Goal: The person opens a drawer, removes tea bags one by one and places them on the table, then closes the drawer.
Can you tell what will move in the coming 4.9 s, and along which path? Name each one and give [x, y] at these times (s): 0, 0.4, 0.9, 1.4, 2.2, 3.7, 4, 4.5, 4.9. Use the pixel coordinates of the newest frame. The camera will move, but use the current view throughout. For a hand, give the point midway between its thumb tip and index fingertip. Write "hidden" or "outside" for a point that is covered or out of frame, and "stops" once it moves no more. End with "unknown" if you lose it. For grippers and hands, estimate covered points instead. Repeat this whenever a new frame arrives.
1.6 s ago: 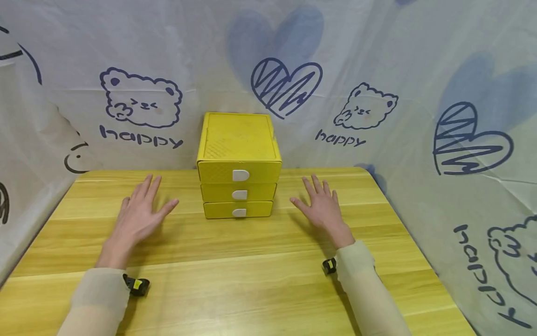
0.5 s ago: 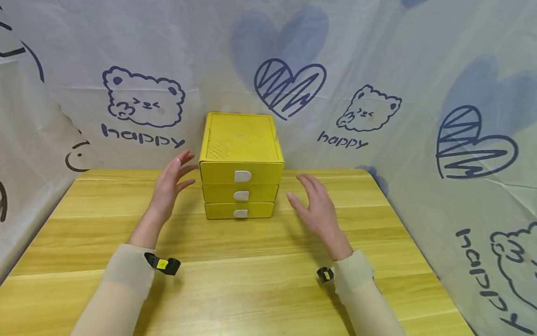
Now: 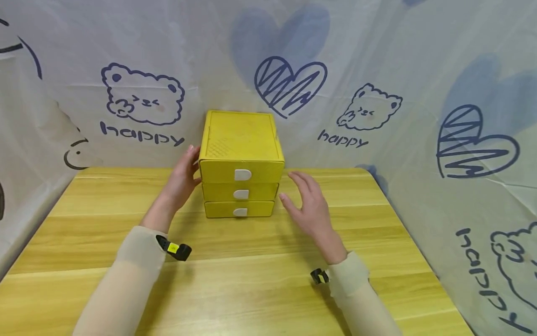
yellow drawer with white handle: [242, 172] [242, 172] [242, 172] [242, 172] [240, 171] [240, 181] [240, 184] [240, 189] [240, 192]
right hand: [282, 183] [269, 186] [252, 183] [239, 179] [239, 175] [237, 187] [238, 189] [240, 192] [241, 195]

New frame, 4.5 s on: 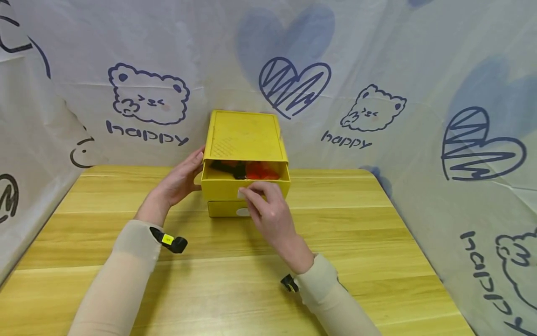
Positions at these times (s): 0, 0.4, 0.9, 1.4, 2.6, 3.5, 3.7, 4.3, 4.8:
yellow drawer with white handle: [243, 189] [243, 191] [243, 200] [245, 206] stops
red and black tea bag: [257, 173] [257, 173] [257, 173] [257, 173] [257, 173] [257, 173] [257, 173] [251, 185] [252, 187]
right hand: [243, 191] [244, 194] [244, 203] [244, 211] [258, 199] [250, 184] [249, 183] [245, 187] [248, 192]

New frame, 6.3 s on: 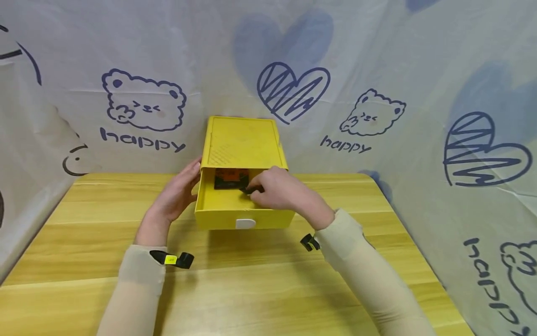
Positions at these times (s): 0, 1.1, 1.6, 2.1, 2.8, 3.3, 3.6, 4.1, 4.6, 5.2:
red and black tea bag: [253, 189] [256, 182] [262, 183] [270, 179] [278, 166] [300, 161] [304, 163] [304, 166] [303, 173] [300, 180]
right hand: [250, 192] [248, 182] [255, 184] [262, 180] [283, 173] [303, 168] [305, 170] [306, 171] [302, 176] [297, 182]

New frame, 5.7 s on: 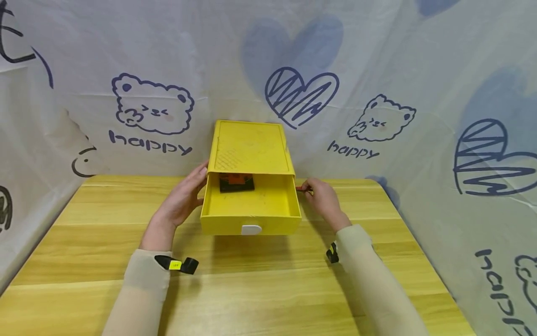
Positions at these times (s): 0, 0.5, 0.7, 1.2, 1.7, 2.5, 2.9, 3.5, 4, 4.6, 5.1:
right hand: [300, 190] [300, 193] [301, 194] [301, 199] [302, 202] [304, 201] [301, 191] [301, 174] [292, 163] [260, 178] [249, 196]

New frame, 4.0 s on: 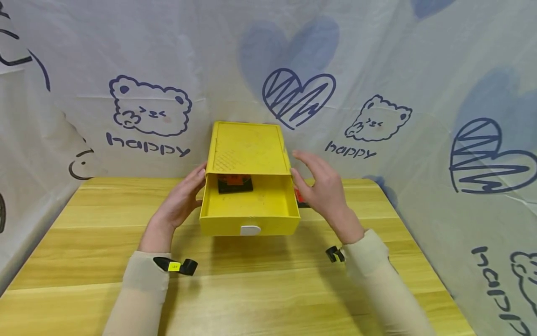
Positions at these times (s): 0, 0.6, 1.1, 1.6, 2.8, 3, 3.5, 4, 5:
red and black tea bag: [235, 184] [235, 184] [235, 184] [229, 182] [228, 185] [230, 187] [233, 193] [233, 196] [238, 195]
right hand: [290, 163] [258, 179] [247, 196] [242, 200] [235, 193] [236, 195] [239, 198] [243, 202] [253, 197]

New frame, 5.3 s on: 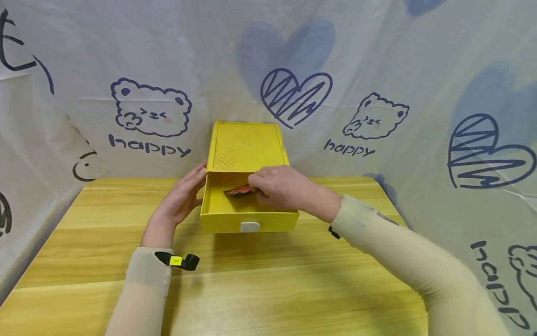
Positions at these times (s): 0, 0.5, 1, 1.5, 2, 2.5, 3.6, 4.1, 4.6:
red and black tea bag: [241, 190] [249, 187] [257, 181] [267, 184] [283, 179] [306, 171] [326, 176] [331, 182] [332, 187]
right hand: [259, 190] [264, 187] [275, 185] [288, 190] [301, 190] [321, 184] [334, 186] [337, 190] [337, 194]

